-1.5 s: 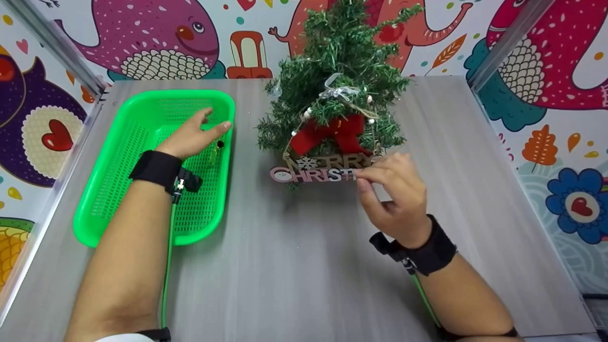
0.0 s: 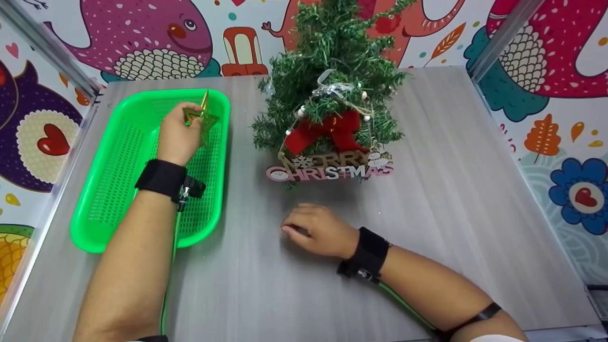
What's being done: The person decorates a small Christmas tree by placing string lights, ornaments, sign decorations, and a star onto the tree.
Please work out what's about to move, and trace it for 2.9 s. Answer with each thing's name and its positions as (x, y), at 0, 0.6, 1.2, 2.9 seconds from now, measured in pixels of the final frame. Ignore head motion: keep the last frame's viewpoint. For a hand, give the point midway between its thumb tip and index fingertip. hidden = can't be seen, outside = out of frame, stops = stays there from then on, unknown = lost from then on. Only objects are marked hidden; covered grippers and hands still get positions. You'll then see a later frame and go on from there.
gold star tree topper: (202, 119) (235, 117) (355, 165) outside
left hand: (202, 118) (238, 120) (340, 187) outside
right hand: (282, 235) (290, 226) (369, 166) unknown

